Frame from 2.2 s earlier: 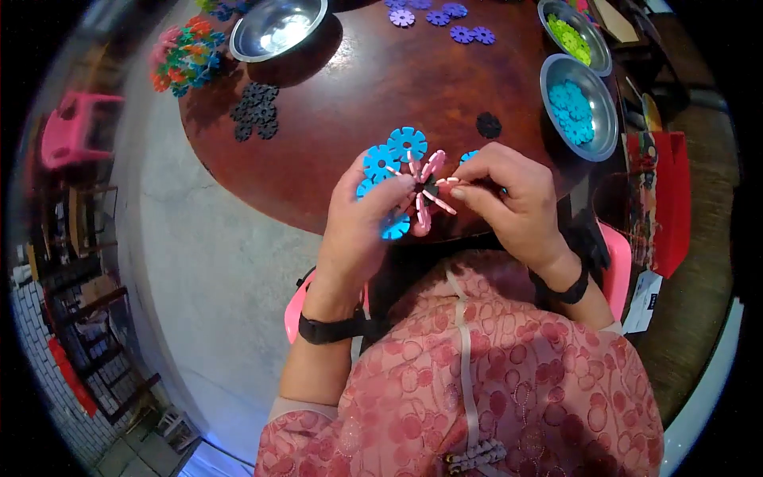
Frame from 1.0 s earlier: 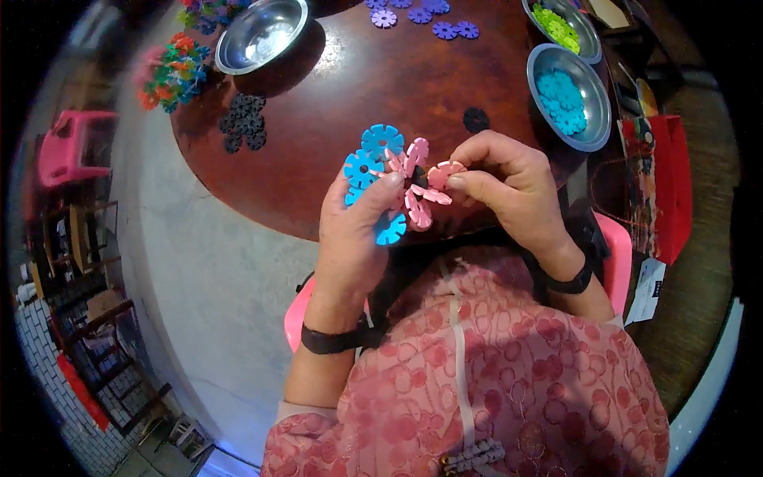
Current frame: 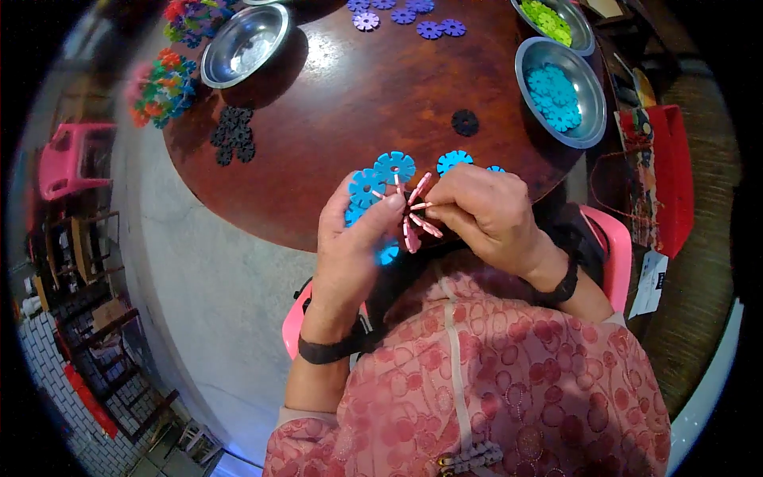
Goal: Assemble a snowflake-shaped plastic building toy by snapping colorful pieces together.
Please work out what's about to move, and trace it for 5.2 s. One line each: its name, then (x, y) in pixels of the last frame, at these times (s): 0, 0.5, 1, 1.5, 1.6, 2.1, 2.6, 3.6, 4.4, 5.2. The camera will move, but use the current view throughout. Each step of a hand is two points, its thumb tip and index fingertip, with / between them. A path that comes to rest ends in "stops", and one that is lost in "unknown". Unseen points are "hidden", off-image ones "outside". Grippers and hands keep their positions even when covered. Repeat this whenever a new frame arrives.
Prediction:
pink and blue snowflake assembly: (393, 203) (358, 172) (337, 183) (354, 192) (354, 195) (361, 191) (364, 195) (362, 184) (356, 192) (355, 178)
blue snowflake disc: (495, 172) (495, 172) (494, 176) (471, 181) (437, 179) (396, 176) (398, 178) (403, 185) (373, 199) (372, 205)
left hand: (391, 190)/(397, 177) (276, 188)/(352, 149) (259, 176)/(339, 146) (266, 174)/(344, 144) (264, 174)/(346, 139) (296, 162)/(350, 145) (307, 164)/(349, 142) (287, 165)/(349, 133) (285, 173)/(346, 149) (290, 163)/(345, 155)
right hand: (432, 212)/(435, 200) (417, 202)/(415, 180) (502, 180)/(500, 155) (470, 187)/(464, 167) (448, 185)/(437, 165) (411, 175)/(396, 162) (414, 178)/(403, 164) (419, 190)/(411, 171) (391, 195)/(385, 180) (388, 202)/(379, 186)

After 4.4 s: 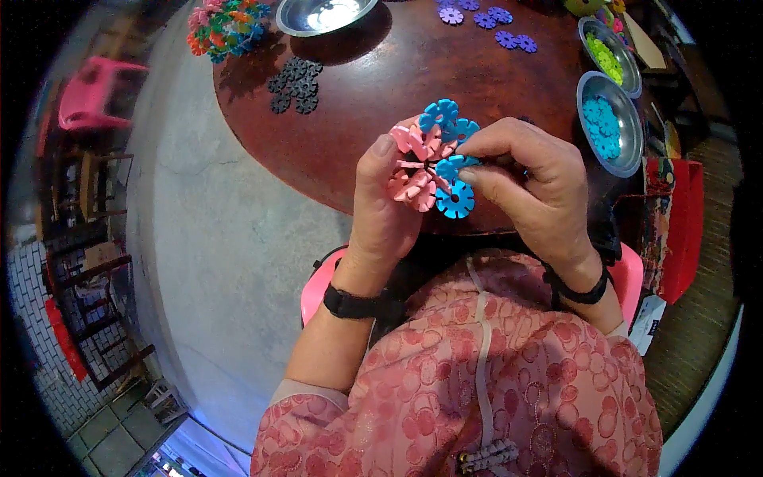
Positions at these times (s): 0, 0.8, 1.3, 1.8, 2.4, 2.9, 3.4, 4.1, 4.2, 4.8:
pink and blue snowflake assembly: (434, 160) (428, 149) (426, 145) (427, 148) (429, 174) (426, 177) (359, 146) (413, 159) stops
blue snowflake disc: (454, 168) (450, 175) (452, 168) (448, 171) (448, 215) (444, 219) hidden hidden hidden hidden
blue snowflake disc: (511, 163) (511, 163) (511, 163) (511, 163) (511, 163) (511, 163) (511, 163) (523, 158) (505, 172) (433, 171)
left hand: (375, 120)/(427, 119) (370, 117)/(421, 126) (372, 113)/(419, 125) (387, 120)/(423, 134) (386, 124)/(430, 120) (386, 144)/(419, 117) (309, 130)/(348, 92) (342, 118)/(398, 121) (345, 119)/(399, 120) (355, 116)/(401, 121)
right hand: (472, 169)/(470, 153) (464, 176)/(462, 158) (468, 171)/(470, 158) (465, 171)/(468, 164) (479, 227)/(470, 212) (477, 246)/(477, 234) (534, 156)/(533, 137) (524, 164)/(524, 151) (510, 174)/(509, 160) (453, 170)/(446, 156)

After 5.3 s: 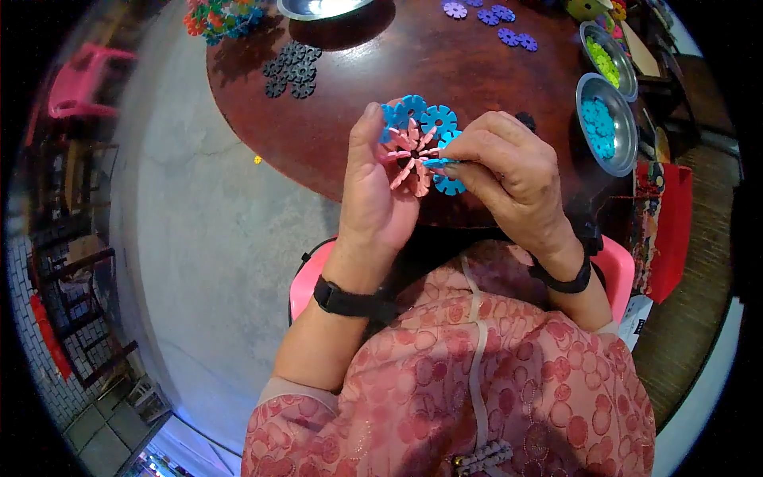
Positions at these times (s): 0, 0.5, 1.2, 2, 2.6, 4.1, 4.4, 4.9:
pink and blue snowflake assembly: (421, 147) (413, 146) (414, 152) (435, 147) (441, 166) (420, 160) (432, 157) (402, 145)
blue snowflake disc: (441, 162) (435, 179) (422, 195) hidden hidden hidden hidden hidden
blue snowflake disc: (514, 177) (514, 177) (514, 177) (519, 179) (537, 184) (418, 200) hidden hidden
left hand: (362, 98)/(403, 118) (352, 102)/(390, 126) (349, 107)/(396, 124) (372, 119)/(408, 105) (374, 106)/(427, 102) (367, 115)/(402, 109) (364, 109)/(404, 104) (332, 96)/(381, 102)
right hand: (455, 163)/(454, 149) (447, 181)/(449, 168) (443, 210)/(437, 192) (517, 185)/(524, 159) (534, 189)/(541, 176) (442, 210)/(448, 207) (471, 239)/(470, 227) (492, 201)/(483, 188)

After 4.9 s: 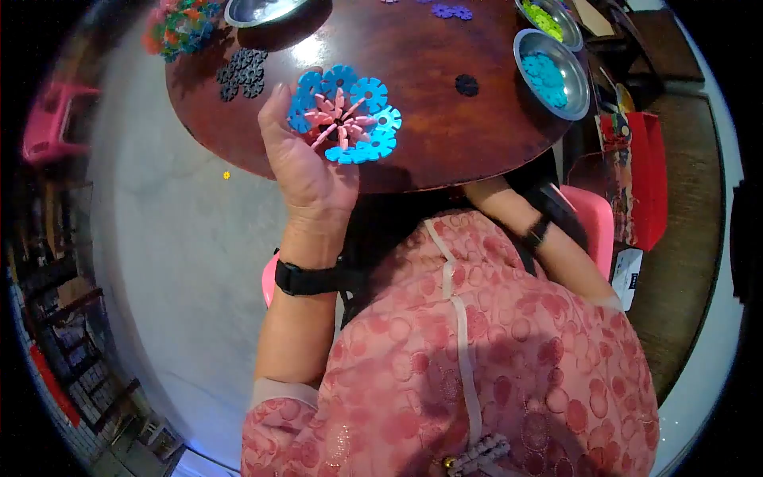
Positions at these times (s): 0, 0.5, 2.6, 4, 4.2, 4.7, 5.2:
pink and blue snowflake assembly: (343, 117) (355, 120) (363, 121) (341, 109) (362, 97) (367, 105) (417, 117)
blue snowflake disc: hidden hidden (369, 128) (345, 127) (376, 97) hidden hidden
left hand: (272, 82)/(319, 81) (287, 80)/(328, 80) (313, 93)/(331, 74) (307, 101)/(314, 81) (322, 87)/(332, 62) (327, 90)/(361, 71) (365, 71)/(416, 81)
right hand: (454, 171)/(443, 161) (439, 180)/(429, 165) (376, 127)/(376, 111) (360, 138)/(367, 135) (381, 101)/(390, 94) (506, 76)/(494, 44) (474, 102)/(454, 81)

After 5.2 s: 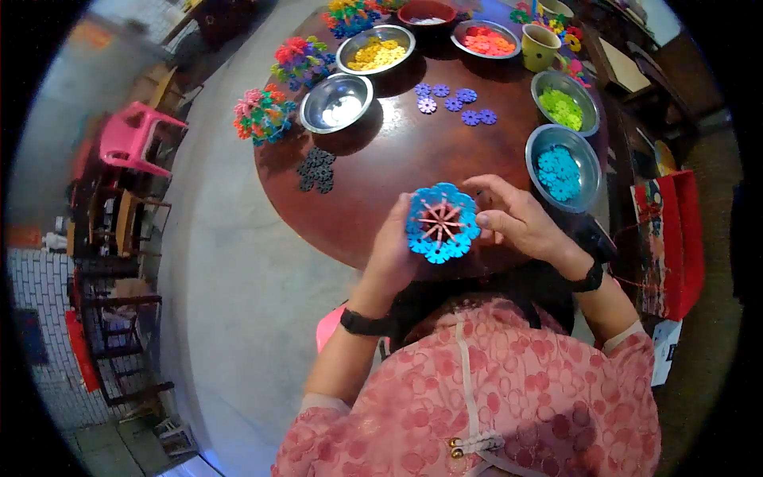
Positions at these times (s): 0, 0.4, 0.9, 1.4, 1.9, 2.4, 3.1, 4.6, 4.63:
pink and blue snowflake assembly: (441, 223) (463, 208) (434, 206) (430, 208) (432, 207) (431, 206) (430, 193) stops
black snowflake disc: hidden hidden hidden (476, 203) (467, 193) (473, 197) (481, 201) (490, 211) (489, 210)
left hand: (402, 188)/(444, 191) (447, 207)/(442, 187) (414, 210)/(409, 190) (412, 210)/(402, 187) (425, 214)/(404, 187) (427, 216)/(404, 183) (410, 203)/(382, 170) (409, 208)/(396, 178) (410, 208)/(396, 178)
right hand: (481, 213)/(471, 192) (485, 197)/(479, 190) (489, 218)/(482, 188) (498, 216)/(492, 206) (494, 211)/(480, 191) (485, 209)/(484, 196) (487, 211)/(486, 194) (489, 218)/(494, 195) (489, 217)/(494, 194)

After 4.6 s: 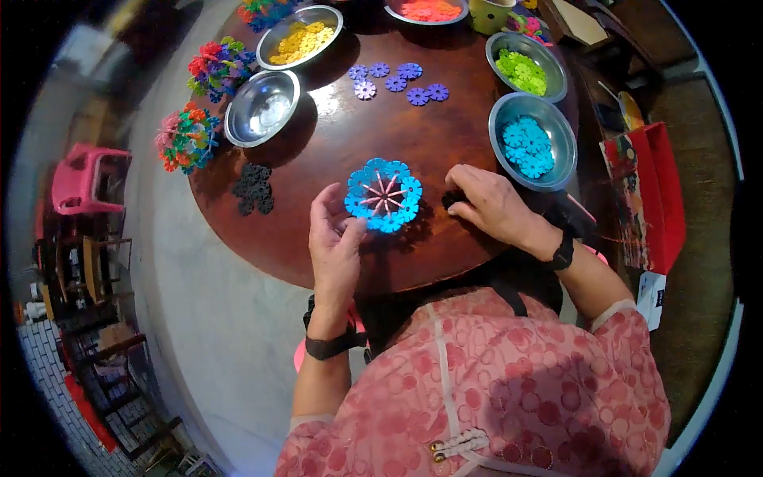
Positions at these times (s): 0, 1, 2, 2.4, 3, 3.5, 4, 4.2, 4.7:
pair of dark grey discs: hidden hidden hidden hidden (257, 191) (283, 190) (291, 189) stops
pair of dark grey discs: hidden hidden hidden hidden (250, 201) (250, 201) (254, 196) (270, 195) (307, 198)
left hand: (363, 216)/(342, 183) (371, 222)/(355, 189) (381, 218)/(349, 185) (386, 218)/(353, 186) (323, 209)/(289, 185) (314, 204)/(292, 178) (288, 211)/(260, 192) (301, 217)/(273, 192) (312, 219)/(291, 190)
right hand: (454, 207)/(456, 183) (459, 193)/(454, 176) (466, 193)/(453, 168) stops

